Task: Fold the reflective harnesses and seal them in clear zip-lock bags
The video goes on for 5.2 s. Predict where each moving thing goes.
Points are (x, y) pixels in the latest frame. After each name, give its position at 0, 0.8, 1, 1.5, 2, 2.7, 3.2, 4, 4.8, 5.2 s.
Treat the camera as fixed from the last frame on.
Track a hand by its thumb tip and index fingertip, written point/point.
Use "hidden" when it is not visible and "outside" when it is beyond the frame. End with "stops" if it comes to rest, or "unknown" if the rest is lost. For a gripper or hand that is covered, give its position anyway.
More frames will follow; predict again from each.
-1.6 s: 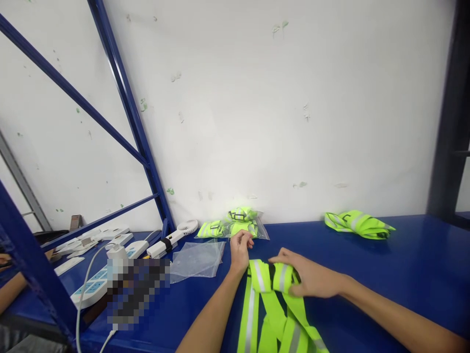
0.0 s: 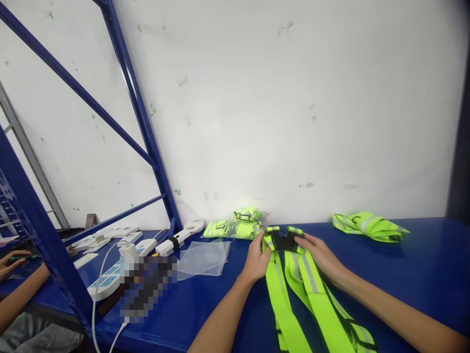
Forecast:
neon yellow reflective harness: (300, 284) (291, 294) (292, 292) (297, 296) (299, 298) (300, 295) (300, 300) (297, 300) (301, 298) (297, 294)
right hand: (295, 235)/(290, 234) (290, 250)/(288, 250) (289, 251)/(285, 253) (289, 246)/(281, 234) (289, 248)/(283, 242) (298, 245)/(292, 225) (293, 239)/(297, 225) (297, 252)/(294, 231) (297, 247)/(291, 239) (293, 245)/(292, 227)

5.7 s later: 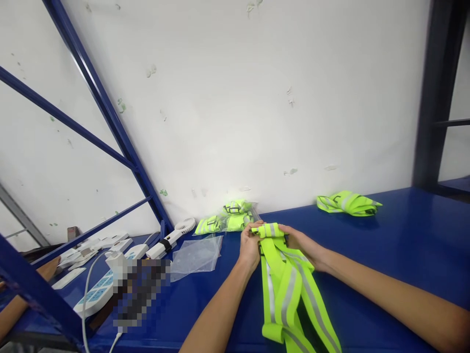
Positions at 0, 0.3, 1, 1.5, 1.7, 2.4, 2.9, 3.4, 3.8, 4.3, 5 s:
neon yellow reflective harness: (283, 275) (279, 264) (287, 248) (280, 257) (279, 254) (278, 248) (277, 244) (282, 235) (293, 224) (283, 229) (281, 237)
left hand: (265, 236)/(259, 229) (263, 234)/(261, 218) (287, 239)/(279, 226) (287, 243)/(284, 232) (285, 243)/(281, 232) (279, 242)/(279, 232) (277, 245)/(274, 226) (272, 246)/(291, 239) (249, 238)/(255, 221) (229, 253)/(228, 237) (224, 253)/(222, 244)
right hand: (278, 225)/(267, 235) (278, 235)/(274, 225) (285, 228)/(285, 208) (280, 238)/(271, 229) (275, 244)/(273, 236) (282, 242)/(275, 228) (281, 232)/(268, 224) (282, 226)/(273, 229) (290, 225)/(287, 207) (285, 236)/(277, 215) (283, 243)/(280, 224)

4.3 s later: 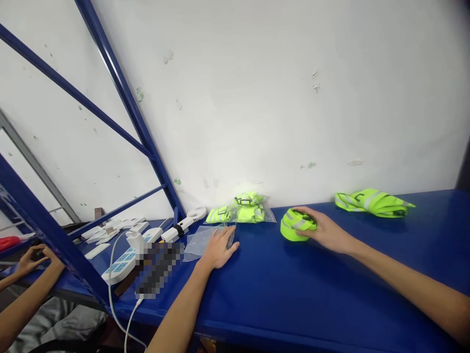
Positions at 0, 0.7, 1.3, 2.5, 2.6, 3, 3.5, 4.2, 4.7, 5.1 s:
neon yellow reflective harness: (297, 225) (293, 232) (281, 237) (284, 231) (287, 224) (293, 223) (290, 222) (284, 247) (284, 242) (286, 243)
clear zip-lock bag: (209, 241) (213, 243) (228, 239) (258, 254) (263, 250) (262, 242) (262, 249) (252, 252) (253, 246) (254, 247)
left hand: (238, 243)/(237, 228) (233, 242)/(231, 235) (240, 234)/(242, 236) (285, 256)/(265, 210) (289, 252)/(269, 208) (293, 247)/(275, 206) (294, 244)/(272, 207) (285, 253)/(272, 231) (286, 255)/(275, 228) (286, 252)/(277, 229)
right hand: (298, 231)/(290, 210) (296, 238)/(293, 219) (284, 236)/(283, 223) (286, 227)/(284, 217) (291, 224)/(287, 216) (293, 224)/(298, 210) (290, 229)/(294, 211) (290, 255)/(280, 235) (288, 251)/(277, 235) (290, 250)/(278, 234)

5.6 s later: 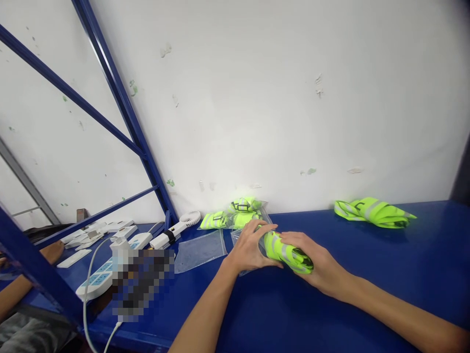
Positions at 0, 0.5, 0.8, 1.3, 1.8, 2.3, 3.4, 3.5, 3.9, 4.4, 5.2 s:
neon yellow reflective harness: (286, 252) (289, 257) (291, 257) (291, 253) (286, 259) (261, 247) (252, 250) stops
clear zip-lock bag: (251, 250) (254, 254) (255, 258) (256, 251) (268, 253) (269, 252) (261, 250) stops
left hand: (286, 270)/(278, 227) (286, 267)/(278, 242) (294, 277)/(281, 245) (308, 276)/(287, 242) (311, 275)/(292, 249) (313, 258)/(297, 247) (276, 226)/(275, 227) (276, 225)/(274, 227) (277, 223)/(275, 226) (281, 225)/(279, 228) (280, 227)/(280, 231)
right hand: (292, 261)/(283, 243) (296, 267)/(282, 249) (296, 267)/(281, 249) (294, 265)/(284, 234) (296, 268)/(286, 248) (288, 255)/(293, 259) (283, 249)/(283, 255) (284, 248)/(283, 256) (283, 242)/(284, 249) stops

